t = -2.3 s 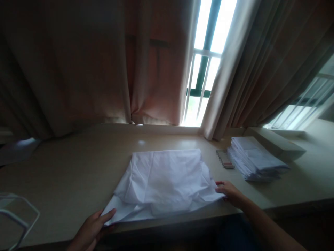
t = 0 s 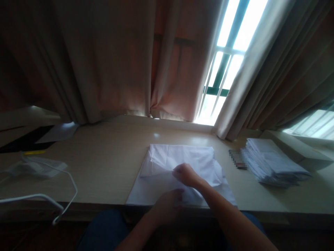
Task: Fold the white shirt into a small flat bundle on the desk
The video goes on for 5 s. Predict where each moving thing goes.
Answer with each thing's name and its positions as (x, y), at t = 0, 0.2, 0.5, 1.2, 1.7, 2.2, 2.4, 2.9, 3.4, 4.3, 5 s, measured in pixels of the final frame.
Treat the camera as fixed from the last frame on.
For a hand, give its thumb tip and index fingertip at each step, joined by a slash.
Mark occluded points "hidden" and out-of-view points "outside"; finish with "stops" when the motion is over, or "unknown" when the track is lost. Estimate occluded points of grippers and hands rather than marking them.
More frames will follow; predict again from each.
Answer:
left hand: (180, 207)/(185, 198) (184, 214)/(187, 205) (184, 210)/(194, 200) (192, 196)/(200, 187) (203, 191)/(201, 186) (201, 170)/(196, 172) (203, 172)/(198, 174) (203, 169)/(199, 170) (188, 207)/(191, 201) (159, 183)/(155, 172) (144, 172)/(140, 172)
right hand: (175, 174)/(180, 180) (174, 177)/(175, 181) (212, 185)/(210, 185) (205, 188)/(205, 189) (206, 186)/(204, 189) (201, 209)/(197, 195) (194, 217)/(190, 195) (187, 191)/(185, 181) (224, 223)/(218, 219) (228, 173)/(231, 167) (216, 181)/(218, 174)

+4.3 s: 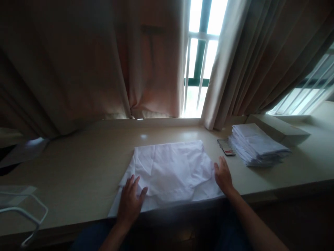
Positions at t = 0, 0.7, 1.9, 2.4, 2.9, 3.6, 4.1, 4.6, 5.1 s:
white shirt: (169, 176) (169, 175) (170, 175) (169, 175) (170, 174) (188, 170) (200, 167) (197, 170) (195, 170)
left hand: (145, 188)/(140, 177) (129, 179)/(125, 179) (135, 174)/(134, 174) (128, 184)/(122, 185) (131, 183)/(131, 182) (181, 150)/(181, 146) (227, 173)/(222, 162) (185, 175)/(183, 167) (179, 142)/(179, 142)
right hand: (215, 164)/(219, 157) (205, 174)/(207, 166) (195, 177)/(196, 167) (194, 174)/(198, 164) unknown

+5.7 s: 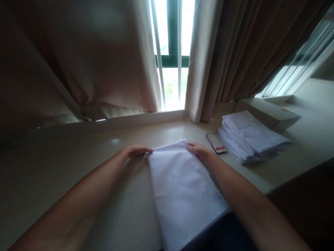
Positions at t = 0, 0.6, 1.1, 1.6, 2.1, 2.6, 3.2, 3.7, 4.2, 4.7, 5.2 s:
white shirt: (183, 187) (183, 193) (181, 199) (166, 199) (165, 204) (163, 203) (163, 199) (153, 205) stops
left hand: (154, 153)/(148, 156) (151, 171)/(143, 168) (166, 216)/(164, 210) (142, 211)/(144, 209) (146, 239)/(142, 213) (135, 219)/(130, 205) (153, 233)/(151, 203) (155, 234)/(153, 205) (157, 235)/(151, 203) (156, 241)/(149, 202) (156, 242)/(152, 206)
right hand: (185, 150)/(183, 145) (196, 164)/(197, 153) (201, 184)/(198, 176) (190, 188)/(188, 184) (191, 187)/(193, 176) (189, 184)/(188, 176) (189, 183)/(188, 176) (154, 210)/(151, 192) (119, 217)/(132, 191) (119, 198)/(131, 175) (121, 185)/(134, 163)

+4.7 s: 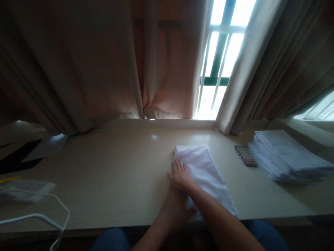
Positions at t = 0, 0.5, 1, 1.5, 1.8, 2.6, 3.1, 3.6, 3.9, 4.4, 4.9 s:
left hand: (196, 209)/(192, 181) (195, 211)/(193, 184) (195, 213)/(191, 185) (194, 210)/(192, 185) (194, 210)/(192, 186) (186, 164)/(182, 153) (188, 162)/(182, 151) (188, 161)/(182, 150) (188, 160)/(182, 149) (187, 164)/(184, 154) (186, 193)/(183, 174)
right hand: (168, 173)/(174, 161) (168, 166)/(176, 154) (169, 157)/(176, 148) (180, 155)/(183, 147) (192, 160)/(194, 151) (192, 155)/(195, 149) (197, 151)/(201, 146) (192, 151)/(194, 143) (189, 156)/(192, 149) (189, 157)/(191, 150) unknown

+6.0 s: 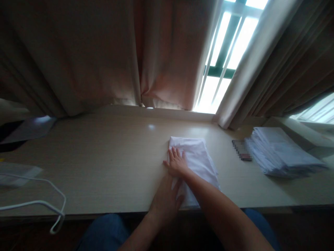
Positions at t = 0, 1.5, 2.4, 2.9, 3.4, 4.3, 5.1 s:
left hand: (183, 196)/(182, 177) (181, 196)/(182, 177) (180, 195)/(182, 179) (198, 157)/(194, 152) (204, 147)/(203, 145) (206, 148)/(200, 141) (180, 197)/(176, 180)
right hand: (164, 161)/(170, 149) (162, 147)/(168, 138) (190, 145)/(192, 139) (192, 156)/(195, 147) unknown

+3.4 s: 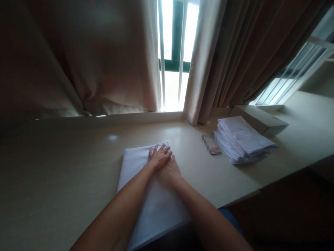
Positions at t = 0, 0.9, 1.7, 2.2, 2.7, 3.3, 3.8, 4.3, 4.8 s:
left hand: (170, 153)/(171, 149) (172, 153)/(167, 145) (135, 233)/(127, 211) (132, 237)/(127, 216) (127, 237)/(132, 214) (132, 244)/(128, 228) (136, 241)/(133, 225) (142, 244)/(130, 221) (121, 172)/(122, 161)

